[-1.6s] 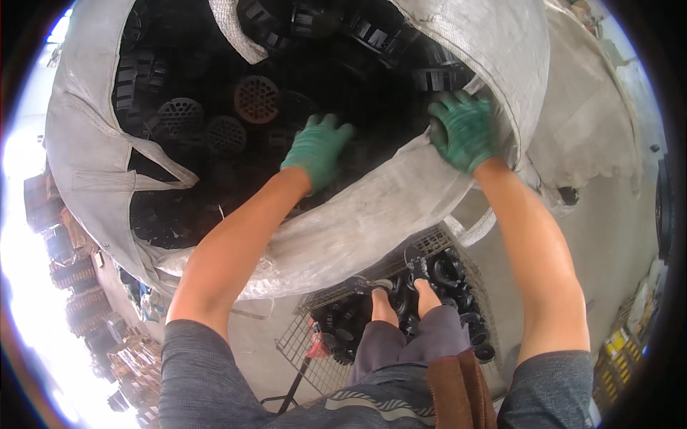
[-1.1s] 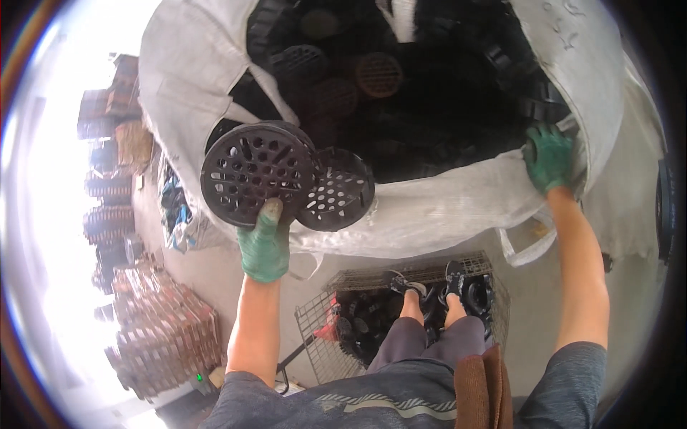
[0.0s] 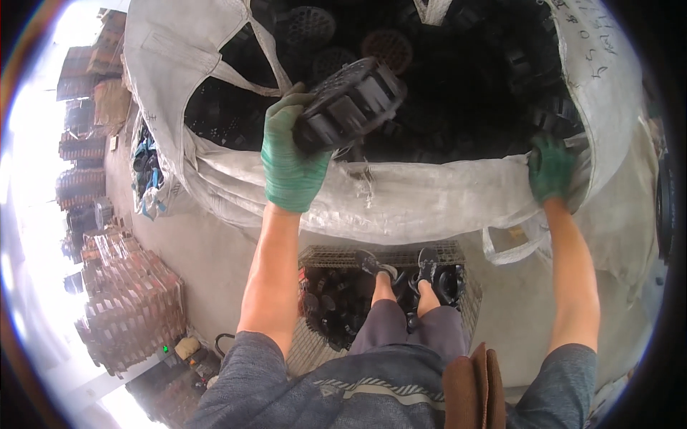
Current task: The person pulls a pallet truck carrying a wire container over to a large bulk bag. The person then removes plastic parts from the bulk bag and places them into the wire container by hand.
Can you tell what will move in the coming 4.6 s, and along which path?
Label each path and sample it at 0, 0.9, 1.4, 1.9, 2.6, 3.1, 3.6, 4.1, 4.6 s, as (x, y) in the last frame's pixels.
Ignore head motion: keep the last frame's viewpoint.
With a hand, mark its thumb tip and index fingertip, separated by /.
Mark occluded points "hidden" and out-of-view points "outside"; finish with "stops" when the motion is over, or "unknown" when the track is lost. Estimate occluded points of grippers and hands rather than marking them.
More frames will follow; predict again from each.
left hand: (344, 131)/(303, 103) (311, 161)/(308, 135) (412, 113)/(393, 69) (405, 116)/(380, 72) (221, 208)/(226, 153) (293, 269)/(298, 259) (448, 88)/(427, 44) (455, 108)/(439, 61) (407, 130)/(374, 63)

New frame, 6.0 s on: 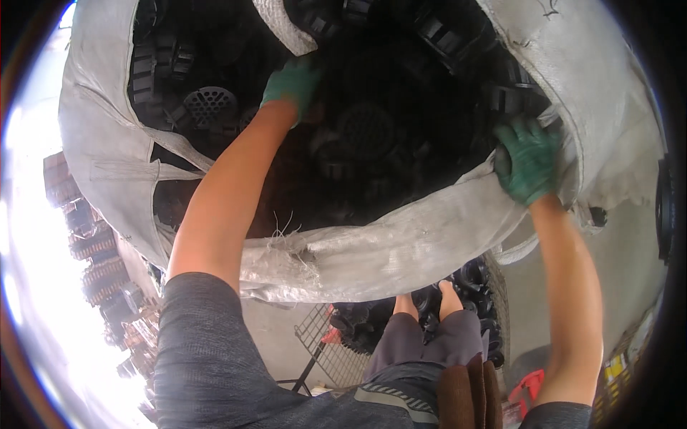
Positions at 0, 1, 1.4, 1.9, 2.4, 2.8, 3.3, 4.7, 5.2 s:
brown perforated round plastic part: hidden (358, 137) (395, 134) stops
deep black perforated round plastic part: hidden hidden hidden hidden hidden (340, 131) (260, 316) hidden hidden
black perforated round plastic part: hidden hidden hidden hidden hidden hidden hidden (271, 163) (316, 371)
left hand: (313, 96)/(320, 70) (346, 117)/(337, 119) (364, 124)/(351, 115) (350, 109)/(359, 111) (356, 152)/(355, 121) (353, 140)/(347, 118) (233, 334)/(228, 305) (275, 168)/(270, 147) (309, 380)/(304, 364)

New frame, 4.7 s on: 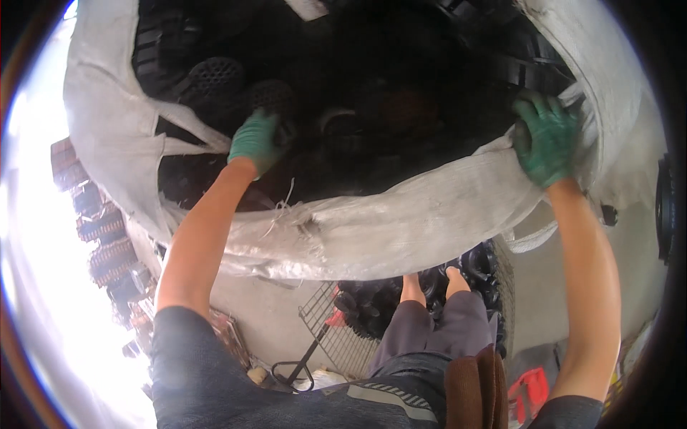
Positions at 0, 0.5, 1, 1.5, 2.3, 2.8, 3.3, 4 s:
black perforated round plastic part: (279, 134) (317, 353) (357, 321) hidden hidden hidden hidden hidden
large black perforated round plastic part: (342, 131) (342, 131) (342, 131) (342, 131) (342, 131) (342, 131) (346, 134) (238, 202)
left hand: (284, 140)/(279, 119) (310, 363)/(306, 346) (308, 152)/(308, 133) (313, 171)/(322, 153) (208, 297)/(185, 262) (286, 311)/(291, 290) (347, 165)/(347, 125) (231, 234)/(199, 210)

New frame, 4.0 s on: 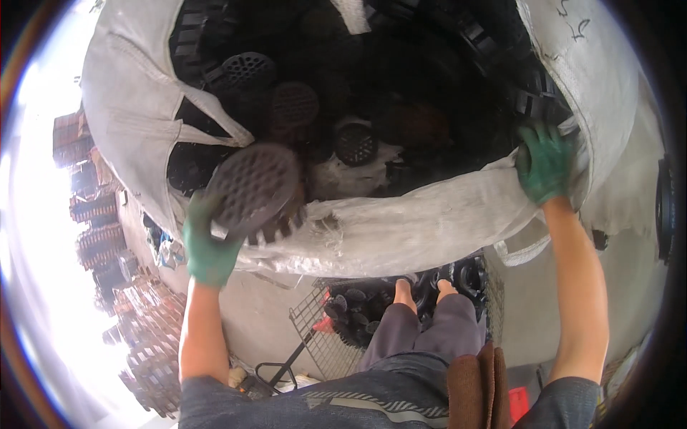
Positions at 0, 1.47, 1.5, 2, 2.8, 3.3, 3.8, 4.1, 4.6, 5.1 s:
dark perforated round plastic part: (294, 105) hidden hidden (275, 160) hidden hidden hidden hidden hidden hidden
black ribbed round plastic part: hidden hidden hidden hidden hidden hidden hidden hidden (327, 100) (275, 154)
left hand: (246, 223)/(218, 195) (319, 112)/(329, 70) (316, 111)/(327, 69) (271, 185)/(251, 152) (304, 214)/(307, 177) (349, 102)/(342, 71) (360, 173)/(355, 143) (339, 144)/(334, 120) (326, 105)/(314, 79) (268, 178)/(248, 153)

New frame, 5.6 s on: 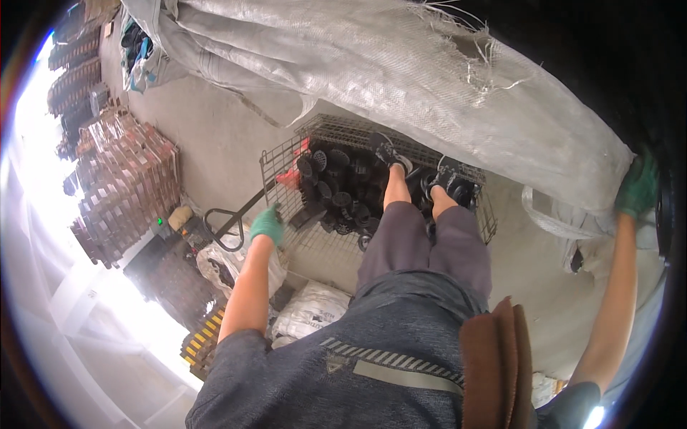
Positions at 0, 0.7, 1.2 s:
left hand: (283, 219)/(278, 204) outside (495, 4)/outside
right hand: (640, 154)/(644, 141) (626, 155)/(634, 143) (623, 154)/(630, 144)

